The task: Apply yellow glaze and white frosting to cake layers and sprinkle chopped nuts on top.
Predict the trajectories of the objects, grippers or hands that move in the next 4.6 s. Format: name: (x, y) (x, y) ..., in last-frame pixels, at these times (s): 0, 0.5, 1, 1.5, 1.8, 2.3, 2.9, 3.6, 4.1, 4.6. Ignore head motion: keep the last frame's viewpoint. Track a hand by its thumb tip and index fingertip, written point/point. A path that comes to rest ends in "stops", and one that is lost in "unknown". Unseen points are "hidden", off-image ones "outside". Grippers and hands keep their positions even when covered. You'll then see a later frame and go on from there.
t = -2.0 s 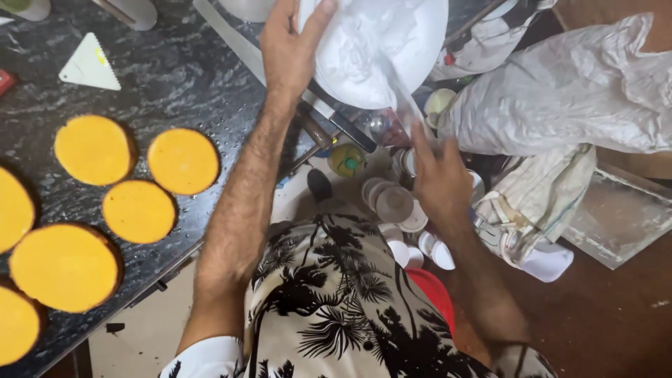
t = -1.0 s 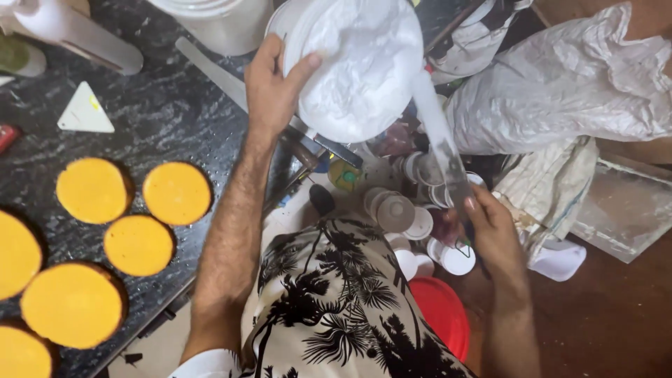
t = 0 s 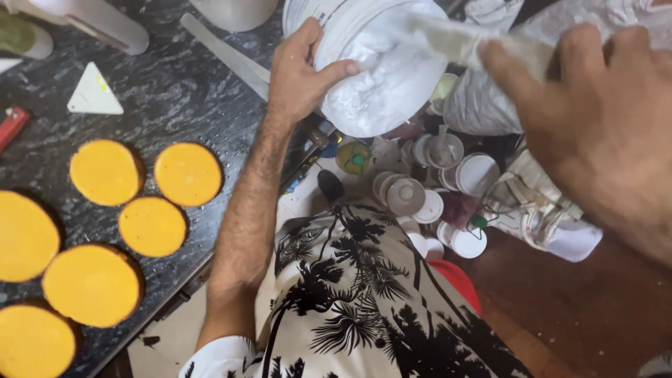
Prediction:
white frosting bucket: (370, 61) (366, 24) outside (362, 7) (351, 6) outside (382, 11) (377, 17) (381, 15) (378, 22)
blue-handled icing spatula: (488, 50) (433, 94) (474, 28) (499, 44) (492, 54) (441, 25) (480, 46) (471, 76) (431, 112) (453, 78)
left hand: (357, 66)/(314, 57) (317, 6)/(290, 28) outside outside outside (298, 76)/(313, 28) outside outside outside outside
right hand: (557, 95)/(520, 55) (457, 128)/(444, 99) (523, 101)/(516, 61) (543, 127)/(543, 90) (533, 129)/(529, 88) (458, 58)/(436, 32) (468, 46)/(459, 17) (486, 26)/(478, 21) (480, 46)/(480, 38) (439, 109)/(439, 94)

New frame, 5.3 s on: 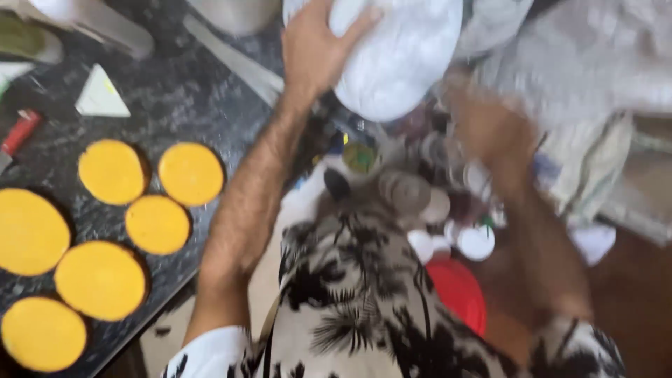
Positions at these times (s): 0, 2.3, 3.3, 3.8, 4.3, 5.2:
white frosting bucket: (388, 48) hidden (197, 111) stops
blue-handled icing spatula: (446, 94) (420, 143) (296, 143) (296, 158) (275, 122) (284, 132)
small round yellow cake layer: (191, 173) (191, 173) (187, 153) (206, 128) stops
small round yellow cake layer: (158, 224) (158, 224) (158, 224) (158, 224) (174, 185) (190, 185)
right hand: (448, 87)/(467, 76) (445, 191)/(435, 182) (331, 197)/(323, 163) (330, 178)/(313, 164) (307, 145)/(287, 129) (315, 153)/(294, 139)

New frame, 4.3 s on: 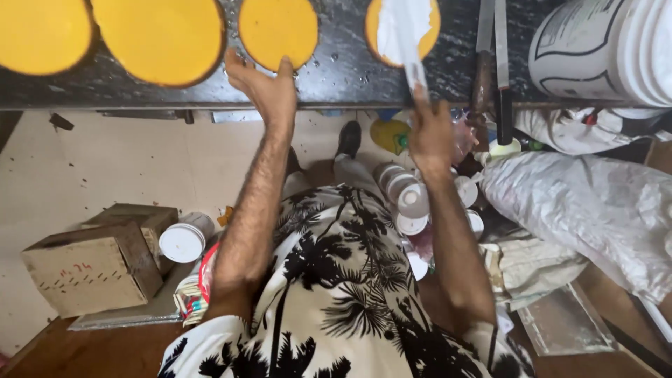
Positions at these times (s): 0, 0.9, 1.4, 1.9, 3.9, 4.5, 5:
blue-handled icing spatula: (415, 71) (414, 87) (383, 101) (406, 46) hidden (379, 50) (661, 145)
small round yellow cake layer: (278, 29) (292, 46) (301, 48) (248, 90) stops
left hand: (285, 58)/(228, 48) (288, 53)/(256, 33) (287, 62)/(238, 34) (274, 79)/(238, 52) (256, 110)/(245, 102) (235, 100)/(227, 88) (358, 96)/(354, 81)
right hand: (418, 116)/(420, 88) (416, 130)/(419, 103) (393, 145)/(397, 118) (414, 106)/(417, 76) (388, 99)/(379, 73) (393, 103)/(398, 74) (606, 168)/(652, 152)

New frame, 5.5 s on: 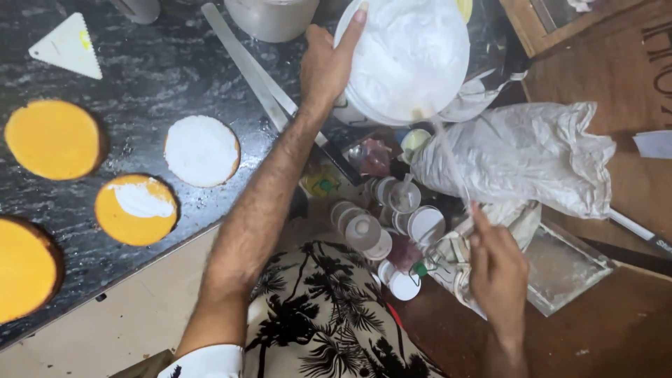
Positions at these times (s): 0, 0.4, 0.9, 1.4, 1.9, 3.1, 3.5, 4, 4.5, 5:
white frosting bucket: (404, 59) (402, 67) (403, 73) (403, 78) (389, 17) stops
blue-handled icing spatula: (457, 176) (444, 143) (463, 185) (406, 206) (334, 164) (255, 116) (251, 152) (275, 182) (250, 146) (245, 167)
right hand: (468, 236)/(471, 206) (457, 177)/(447, 189) (484, 221)/(479, 195) (437, 241)/(425, 224) (355, 221)/(342, 201) (287, 157)/(271, 136) (287, 181)/(266, 166) (309, 204)/(294, 186) (287, 177)/(268, 161) (285, 189)/(267, 175)

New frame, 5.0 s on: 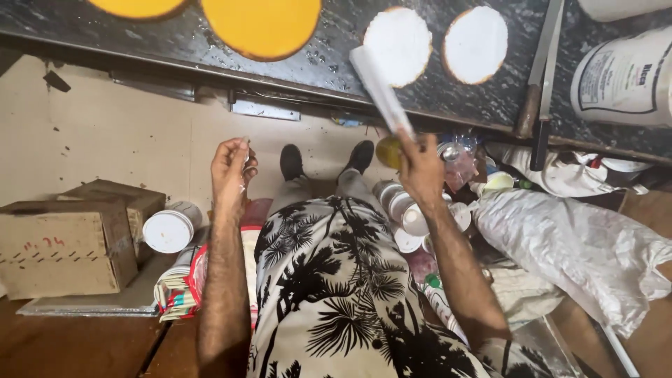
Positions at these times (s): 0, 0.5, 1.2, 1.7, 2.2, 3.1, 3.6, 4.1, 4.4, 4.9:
white frosting bucket: (626, 79) (626, 79) (626, 79) (645, 136) (627, 137) hidden hidden (659, 118) stops
blue-handled icing spatula: (388, 105) (408, 129) outside (660, 267) (556, 222) (474, 113) (428, 110) (462, 160) (461, 146) (412, 80)
large round yellow cake layer: (261, 15) (261, 15) (261, 15) (261, 15) (261, 15) (261, 15) (261, 15) (363, 50) (360, 44) (381, 50)
left hand: (247, 144)/(248, 144) (256, 148)/(257, 148) (475, 128)/(466, 133) (671, 86)/(635, 62) (630, 80)/(584, 70) (212, 85)/(198, 75) (337, 76)/(307, 54) (339, 58)/(317, 41) (332, 63)/(315, 37) (346, 57)/(333, 27)
right hand: (403, 148)/(402, 126) (416, 174)/(417, 149) (611, 187)/(654, 164) (634, 324)/(658, 300) (562, 253)/(549, 227) (466, 186)/(482, 148) (419, 167)/(426, 138) (445, 213)/(461, 186) (447, 202)/(461, 175) (412, 129)/(418, 99)

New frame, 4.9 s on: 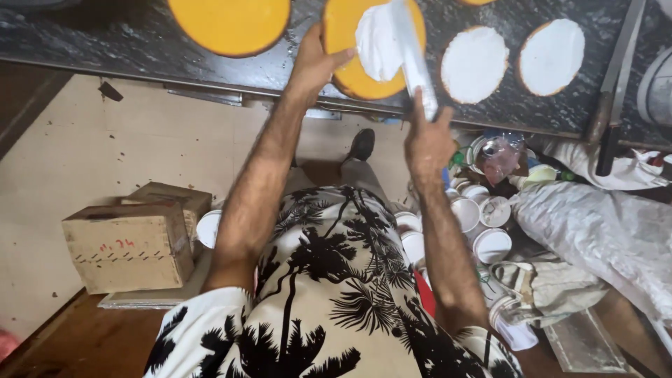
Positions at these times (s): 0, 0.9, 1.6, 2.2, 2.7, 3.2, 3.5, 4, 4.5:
blue-handled icing spatula: (416, 73) (441, 75) (467, 78) (442, 98) (408, 145) (398, 95) (449, 71) (437, 96) (405, 127)
large round yellow cake layer: (374, 44) (407, 52) stops
large round yellow cake layer: (230, 11) (230, 11) (293, 26) (307, 20) (294, 12) (288, 6) stops
left hand: (351, 54)/(339, 27) (243, 47)/(205, 32) (247, 19)/(223, 16) (244, 23)/(211, 7) (231, 17)/(206, 12) (244, 26)/(218, 21) (245, 21)/(218, 17) (250, 19)/(223, 15) (249, 14)/(223, 14)
right hand: (417, 122)/(422, 93) (434, 113)/(442, 89) (448, 127)/(457, 103) (437, 145)/(442, 123) (419, 185)/(424, 163) (408, 147)/(408, 125) (438, 116)/(446, 93) (437, 143)/(437, 117) (416, 173)/(419, 151)

